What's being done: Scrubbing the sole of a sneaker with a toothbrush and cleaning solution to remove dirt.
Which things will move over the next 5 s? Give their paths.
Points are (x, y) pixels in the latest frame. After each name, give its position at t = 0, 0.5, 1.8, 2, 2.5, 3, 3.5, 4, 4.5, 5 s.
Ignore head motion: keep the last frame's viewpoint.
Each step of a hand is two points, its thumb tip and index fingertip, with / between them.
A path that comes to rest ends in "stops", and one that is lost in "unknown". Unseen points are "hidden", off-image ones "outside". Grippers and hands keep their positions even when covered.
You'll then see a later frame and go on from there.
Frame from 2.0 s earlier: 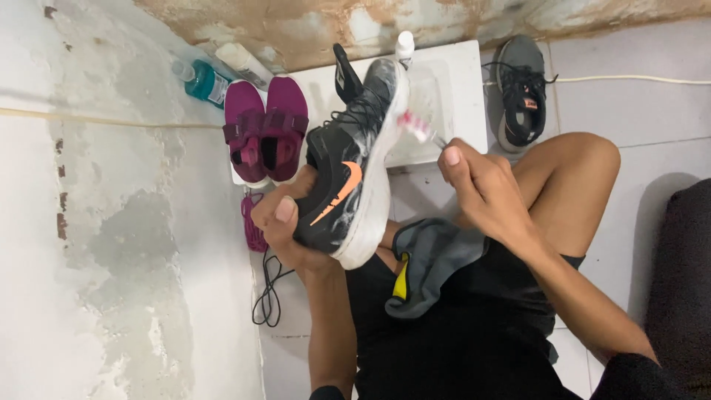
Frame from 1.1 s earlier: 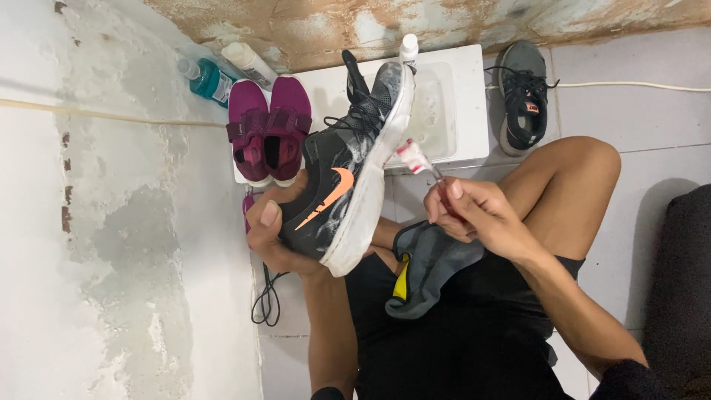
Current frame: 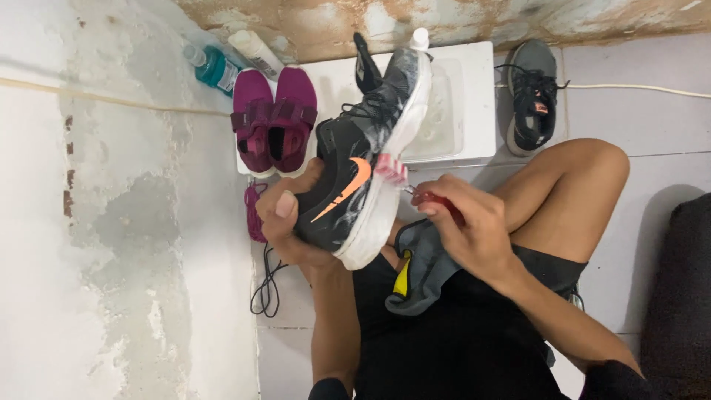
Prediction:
black sneaker with orange swoosh: (364, 161) (350, 157) (362, 161) (364, 162) (355, 161) (375, 169) (393, 175) (387, 170) (386, 168) (368, 174)
red and white toothbrush: (411, 188) (448, 168) (409, 182) (416, 161) (443, 165) (422, 198) (446, 172) (436, 164) (427, 174) (410, 171)
left hand: (308, 195)/(330, 212) (297, 189)/(319, 202) (318, 195)/(337, 200) (319, 199)/(338, 202) (305, 169)/(346, 182) (301, 204)/(381, 164) (348, 199)/(397, 171) (354, 165)/(369, 201) (344, 173)/(377, 183) (308, 177)/(348, 190)
right hand: (416, 199)/(412, 195) (461, 185)/(442, 203) (422, 206)/(423, 215) (437, 180)/(436, 199) (466, 179)/(452, 206) (442, 212)/(444, 210) (476, 194)/(481, 211) (460, 179)/(466, 206) (445, 195)/(442, 210) (432, 190)/(432, 212)

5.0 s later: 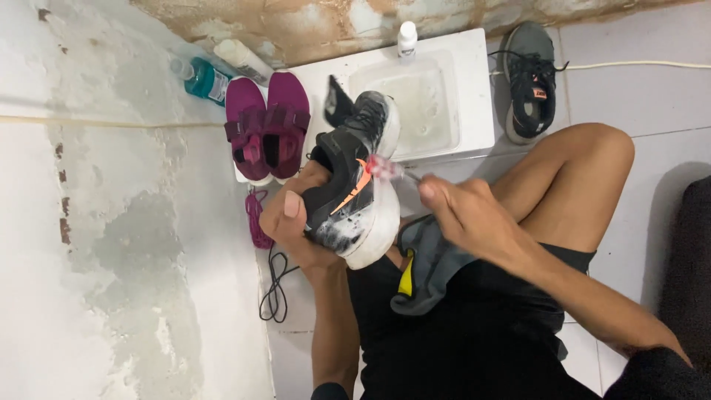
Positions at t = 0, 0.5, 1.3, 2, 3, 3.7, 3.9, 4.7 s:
black sneaker with orange swoosh: (355, 183) (357, 199) (351, 214) (366, 222) (374, 229) (363, 201) (363, 193) (369, 200)
red and white toothbrush: (402, 174) (415, 170) (427, 159) (422, 194) (415, 186) (393, 245) (398, 223) (397, 225)
left hand: (293, 192)/(336, 201) (286, 219)/(326, 244) (264, 244)/(309, 264) (296, 288)/(323, 288) (337, 284)/(342, 294) (328, 229)/(342, 256) (324, 209)/(340, 234) (330, 224)/(346, 246)
right hand: (425, 193)/(427, 214) (435, 180)/(442, 212) (442, 183)/(453, 209) (443, 216)/(450, 228) (440, 203)/(464, 229) (429, 249)/(414, 256) (418, 237)/(421, 261) (424, 239)/(414, 255)

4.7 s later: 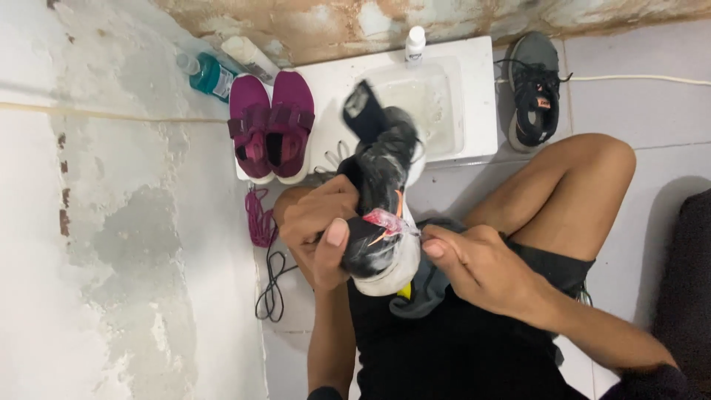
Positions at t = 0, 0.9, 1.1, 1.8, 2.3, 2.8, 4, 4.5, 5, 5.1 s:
black sneaker with orange swoosh: (381, 200) (395, 210) (388, 199) (376, 205) (369, 207) (374, 192) (366, 196) (359, 185) (366, 186) (365, 179)
red and white toothbrush: (404, 227) (419, 184) (405, 251) (427, 184) (424, 172) (424, 257) (422, 266) (438, 206) (441, 198) (428, 236)
left hand: (343, 222)/(356, 245) (360, 231)/(370, 254) (348, 226)/(367, 247) (312, 234)/(352, 243) (291, 252)/(340, 256) (324, 210)/(353, 219) (364, 230)/(350, 204) (391, 211)/(355, 159) (373, 192)/(362, 183) (365, 192)/(360, 189)
right hand: (432, 241)/(420, 257) (440, 200)/(461, 234) (438, 256)/(423, 261) (442, 197)/(452, 227) (443, 188)/(443, 211) (445, 268)/(445, 271) (446, 267)/(447, 289) (463, 212)/(464, 245) (474, 216)/(487, 223) (457, 253)/(482, 249)

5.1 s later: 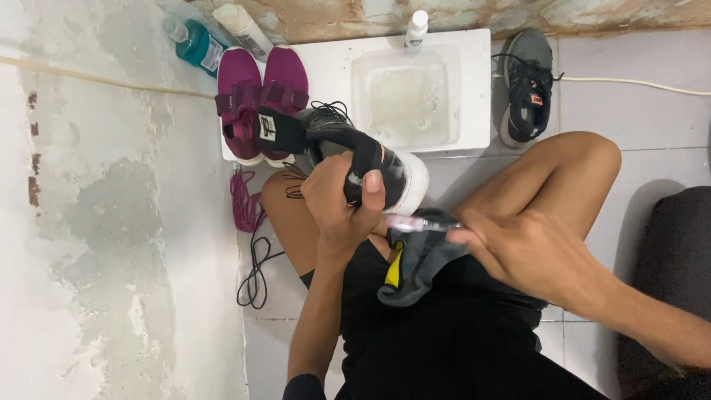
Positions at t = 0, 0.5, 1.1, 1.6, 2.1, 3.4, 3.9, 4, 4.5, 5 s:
black sneaker with orange swoosh: (372, 161) (371, 163) (370, 169) (371, 166) (375, 169) (354, 174) (325, 172) (324, 170) (332, 196) (369, 242)
red and white toothbrush: (428, 224) (429, 218) (440, 198) (439, 213) (437, 229) (436, 151) (414, 94) (405, 99) (411, 92) (434, 96)
left hand: (374, 174)/(365, 172) (373, 174)/(363, 183) (375, 176)/(366, 168) (366, 171)/(362, 171) (369, 177)/(362, 188) (323, 191)/(328, 173) (317, 185)/(316, 196) (317, 190)/(320, 199) (298, 201)/(314, 201) (353, 239)/(364, 246)
right hand: (457, 242)/(481, 240) (462, 235)/(473, 230) (459, 219)/(459, 208) (464, 228)/(472, 233) (471, 247)/(476, 248) (459, 170)/(462, 185) (424, 104)/(434, 97) (419, 109)/(424, 93) (420, 97)/(425, 110) (446, 108)/(449, 102)

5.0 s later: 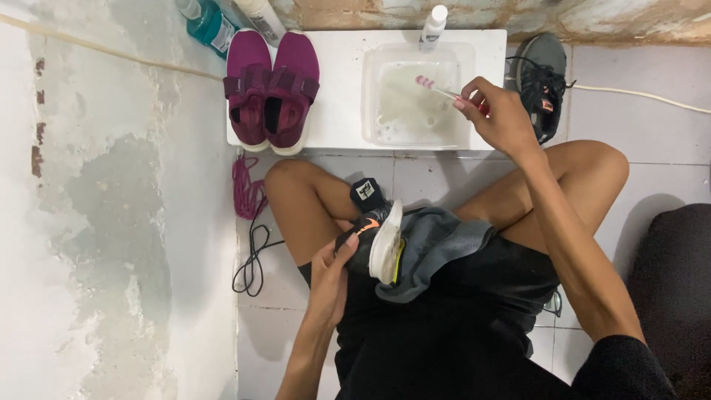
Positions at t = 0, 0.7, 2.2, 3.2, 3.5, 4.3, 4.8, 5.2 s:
black sneaker with orange swoosh: (374, 236) (387, 118) (413, 92) (422, 104) (424, 105) (424, 114) stops
red and white toothbrush: (448, 93) (443, 119) (437, 153) (452, 126) (450, 143) (452, 135) (452, 125) (440, 173)
left hand: (359, 231)/(370, 239) (364, 107)/(371, 150) (391, 83)/(391, 128) (394, 93)/(387, 141) (394, 99)/(383, 149) (396, 106)/(397, 141) (390, 106)/(392, 147) (399, 109)/(397, 147)
right hand: (459, 106)/(463, 100) (467, 105)/(484, 146) (453, 136)/(489, 165) (477, 116)/(506, 148) (471, 132)/(499, 163) (473, 118)/(502, 152) (476, 111)/(505, 146) (455, 153)/(495, 174)

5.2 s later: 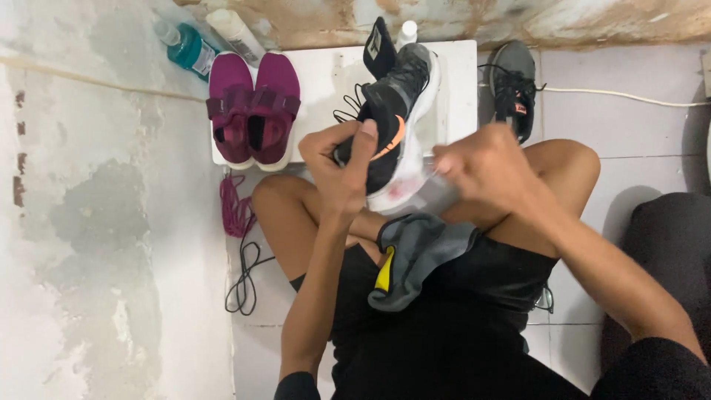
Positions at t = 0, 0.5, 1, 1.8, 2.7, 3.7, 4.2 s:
black sneaker with orange swoosh: (394, 128) (390, 129) (385, 129) (379, 122) (361, 125) (383, 135) (389, 137)
red and white toothbrush: (418, 180) (417, 193) (410, 202) (422, 178) (410, 184) (422, 181) (419, 201)
left hand: (371, 122)/(373, 158) (372, 124)/(375, 161) (376, 124)/(381, 163) (381, 121)/(385, 166) (374, 118)/(356, 163) (367, 131)/(377, 170) (361, 133)/(366, 173)
right hand: (430, 160)/(471, 178) (433, 174)/(459, 180) (422, 181)/(467, 182) (442, 170)/(478, 160) (428, 184)/(473, 170) (439, 169)/(472, 166) (438, 182)/(459, 186)

